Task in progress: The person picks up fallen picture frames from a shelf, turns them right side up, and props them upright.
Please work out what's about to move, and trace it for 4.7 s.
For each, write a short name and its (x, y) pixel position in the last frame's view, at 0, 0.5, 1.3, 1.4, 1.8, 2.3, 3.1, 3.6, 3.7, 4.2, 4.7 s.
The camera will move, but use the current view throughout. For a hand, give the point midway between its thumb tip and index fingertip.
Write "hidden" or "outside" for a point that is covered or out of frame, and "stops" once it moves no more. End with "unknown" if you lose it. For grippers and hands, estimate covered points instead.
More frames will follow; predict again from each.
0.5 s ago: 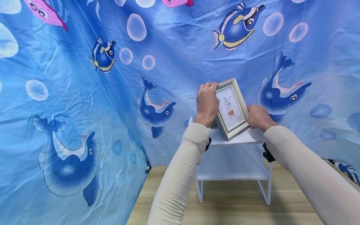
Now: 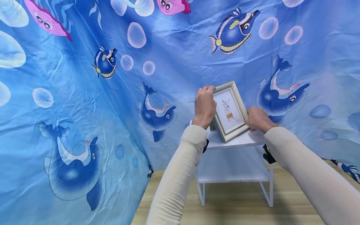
right hand: (248, 121) (248, 123) (249, 125) stops

